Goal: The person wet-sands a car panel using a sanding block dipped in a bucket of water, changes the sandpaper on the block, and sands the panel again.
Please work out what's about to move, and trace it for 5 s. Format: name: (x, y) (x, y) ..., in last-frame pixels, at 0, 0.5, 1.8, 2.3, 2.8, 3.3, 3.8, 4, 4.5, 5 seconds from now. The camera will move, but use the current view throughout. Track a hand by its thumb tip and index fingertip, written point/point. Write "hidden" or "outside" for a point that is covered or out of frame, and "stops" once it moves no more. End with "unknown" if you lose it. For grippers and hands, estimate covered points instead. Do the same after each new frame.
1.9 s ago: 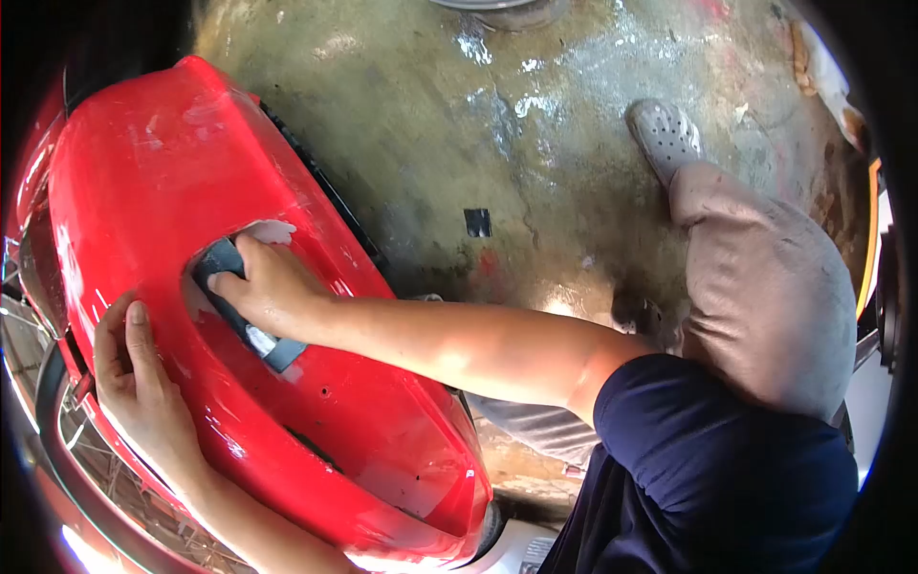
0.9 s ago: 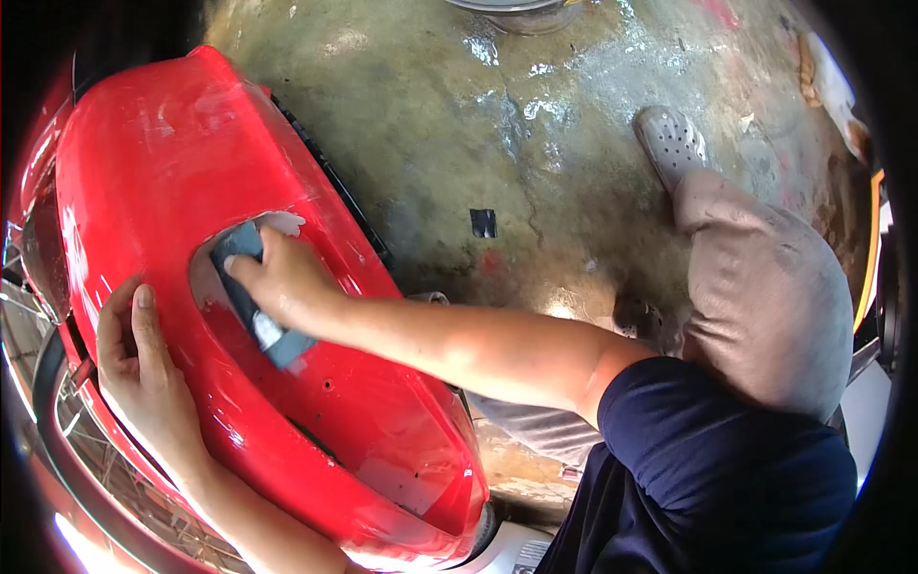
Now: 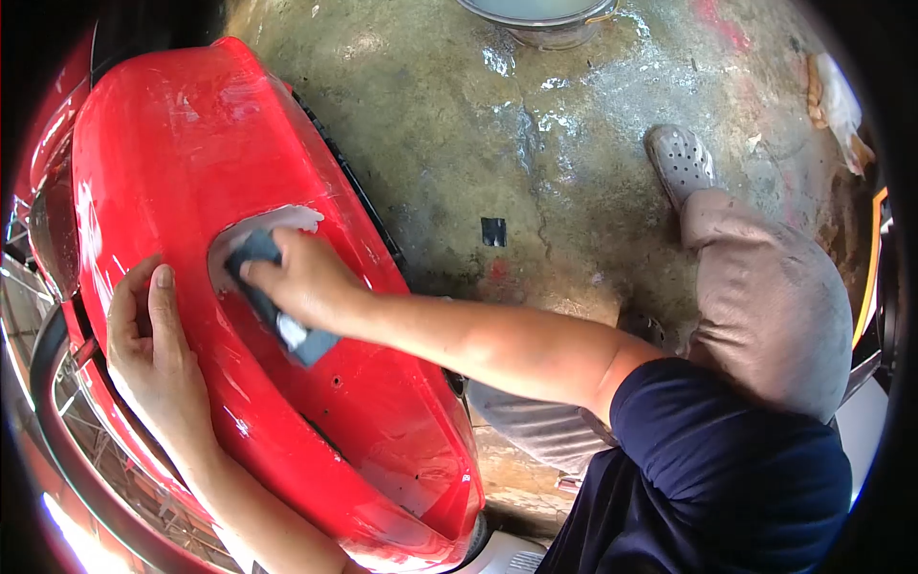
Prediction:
dark sanding block: (283, 301) (295, 284) (280, 283) (284, 280) (289, 272) (296, 268) (290, 273) (260, 283) (273, 266) (276, 264)
worn dark gray sandpaper sheet: (284, 313) (295, 295) (276, 281) (281, 280) (289, 277) (296, 273) (289, 277) (257, 283) (268, 262) (272, 262)
right hand: (250, 270)/(260, 253) (259, 244)/(272, 240) (262, 269)/(282, 249) (263, 259)/(288, 242) (265, 247)/(287, 230) (272, 242)/(295, 227) (265, 247)/(287, 230) (239, 263)/(263, 244) (257, 256)/(275, 237) (256, 253)/(271, 228)

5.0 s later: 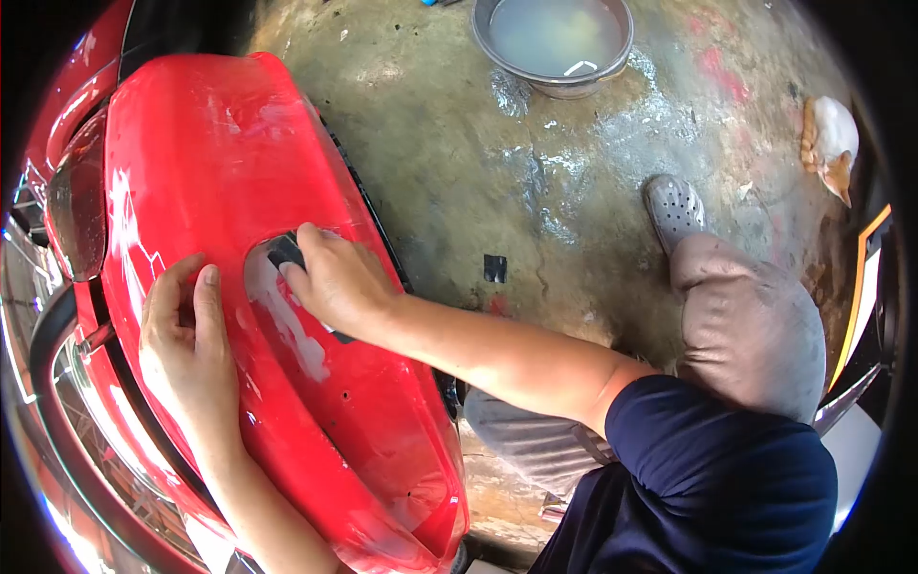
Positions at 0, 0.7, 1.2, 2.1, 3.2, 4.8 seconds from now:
dark sanding block: (304, 281) (272, 290) (268, 273) (549, 28) (564, 24) (561, 36)
worn dark gray sandpaper sheet: (300, 278) (271, 291) (265, 270) (549, 34) (562, 30) (560, 41)
left hand: (201, 272)/(196, 263) (193, 273)/(191, 260) (190, 289)/(190, 260) (330, 277)/(266, 267) (405, 244)/(345, 250) (282, 214)/(271, 228)
right hand: (286, 269)/(302, 247) (291, 313)/(298, 294) (270, 286)/(290, 264) outside outside outside

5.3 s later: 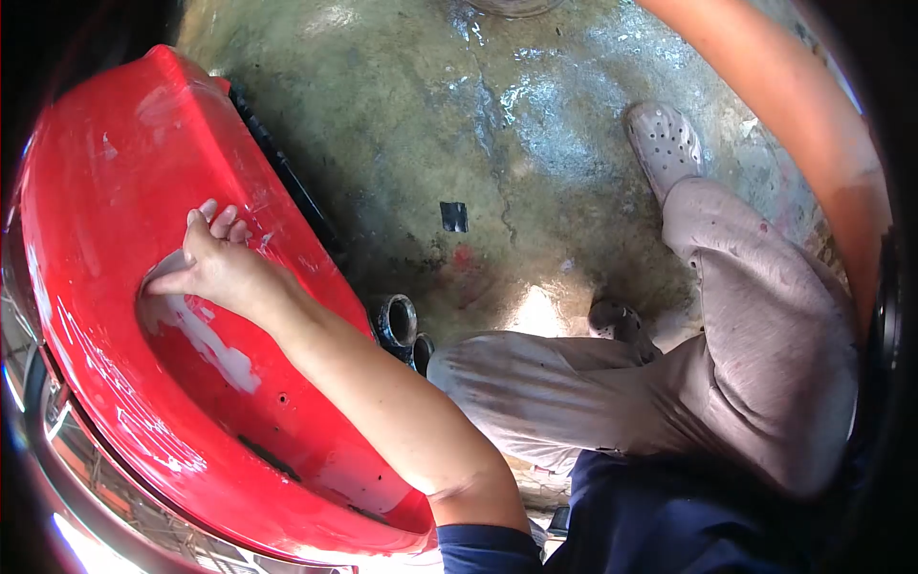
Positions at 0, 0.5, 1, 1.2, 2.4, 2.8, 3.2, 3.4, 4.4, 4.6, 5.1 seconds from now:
dark sanding block: outside outside outside outside outside outside (208, 223) (410, 224) (264, 163) (217, 414) hidden
worn dark gray sandpaper sheet: outside outside outside outside outside outside (387, 138) (435, 196) (423, 165) (424, 155) outside

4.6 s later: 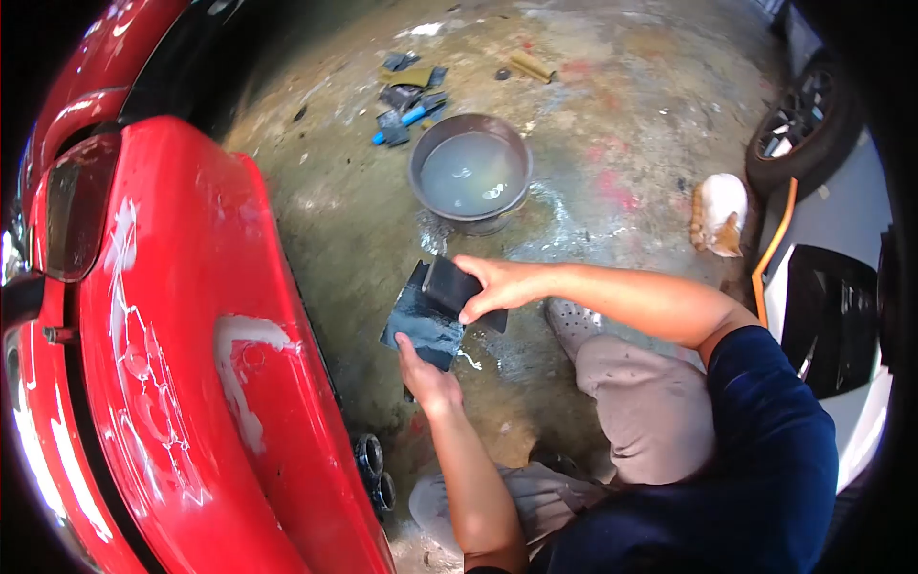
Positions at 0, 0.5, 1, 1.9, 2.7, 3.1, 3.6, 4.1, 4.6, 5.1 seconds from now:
dark sanding block: (462, 293) (558, 226) (582, 129) (502, 123) (509, 139) stops
worn dark gray sandpaper sheet: (426, 317) (556, 231) (567, 105) (487, 115) stops
rolled olive sandpaper: (431, 125) (431, 125) (431, 125) (431, 125) (441, 125) (470, 123) (532, 117) stops
yellow-backed black sandpaper sheet: (531, 66) (531, 66) (531, 66) (531, 66) (531, 66) (531, 66) (531, 66) (518, 88) (482, 64) (423, 90)
left hand: (397, 333)/(411, 322) (474, 296)/(473, 291) (498, 216)/(480, 204) (492, 179)/(488, 193) (489, 180)/(485, 188) (489, 179)/(485, 187) (489, 179)/(485, 186) (490, 181)/(485, 185) (489, 177)/(482, 182) (387, 134)/(414, 133)
right hand: (462, 319)/(447, 287) (562, 269)/(564, 213) (565, 134)/(581, 120) (493, 124)/(496, 115) (465, 144)/(451, 139) (481, 127)/(480, 120) (538, 84)/(540, 75) (531, 106)/(530, 104) (494, 52)/(494, 58) (439, 49)/(431, 55)

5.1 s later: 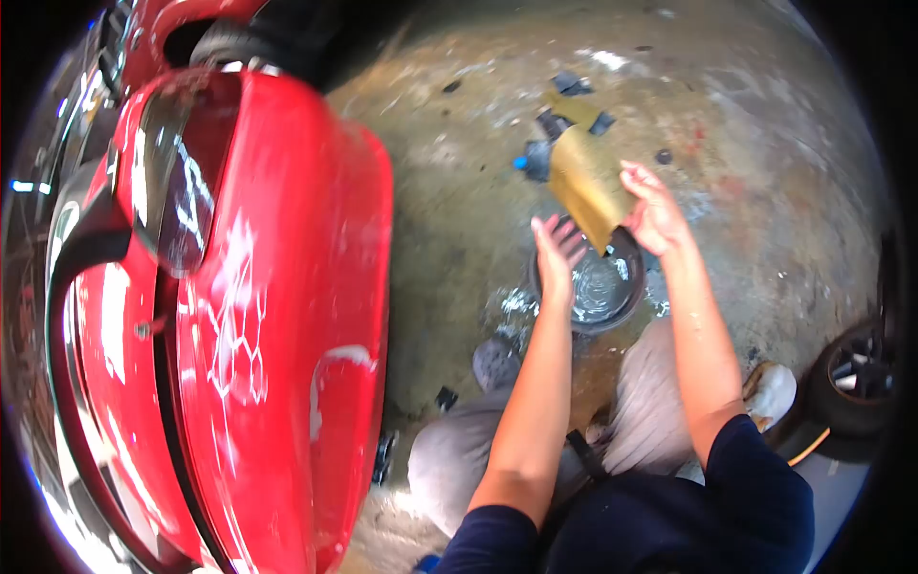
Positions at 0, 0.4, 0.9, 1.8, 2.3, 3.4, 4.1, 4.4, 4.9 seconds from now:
yellow-backed black sandpaper sheet: (588, 187) (564, 214) (549, 222) (581, 262) (583, 267) (587, 276) (609, 233) (607, 222) (600, 246)
left hand: (535, 220)/(559, 217) (537, 205)/(531, 200) (541, 213)/(531, 199) (560, 208)/(557, 214) (565, 213)/(565, 217) (584, 256)/(579, 257) (597, 238)/(600, 231) (588, 230)/(592, 220) (585, 224)/(577, 192)
right hand: (626, 170)/(614, 163) (612, 196)/(606, 194) (606, 210)/(596, 194) (574, 211)/(578, 214) (583, 210)/(586, 217) (589, 263)/(592, 257) (625, 228)/(618, 220) (630, 219)/(620, 215) (617, 226)/(602, 209)

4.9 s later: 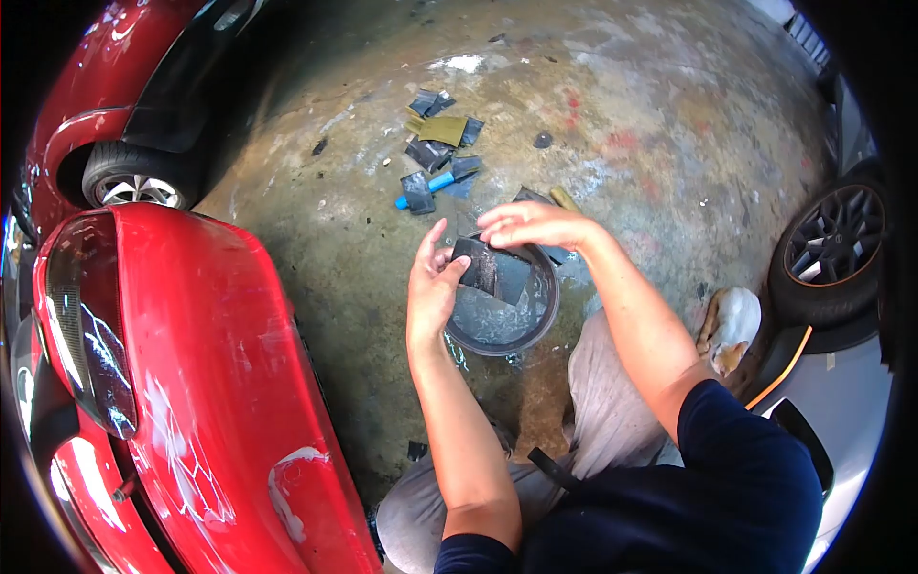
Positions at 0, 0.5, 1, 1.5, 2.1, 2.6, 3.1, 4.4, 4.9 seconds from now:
yellow-backed black sandpaper sheet: (491, 270) (480, 261) (480, 260) (483, 267) (443, 282) (477, 293) (462, 291) (494, 275) (480, 268)
left hand: (464, 257)/(447, 225) (451, 256)/(447, 249) (450, 260)/(451, 255) (452, 267)/(454, 255) (429, 281)/(432, 277) (417, 298)/(413, 294) (485, 530)/(480, 524) (522, 554)/(522, 551) (534, 562)/(535, 558)
right hand: (498, 246)/(480, 232) (482, 262)/(480, 258) (490, 261)/(476, 255) (492, 264)/(488, 262) (461, 300)/(445, 275) (481, 302)/(471, 293) (464, 297)/(453, 287) (487, 289)/(482, 267) (472, 281)/(468, 265)

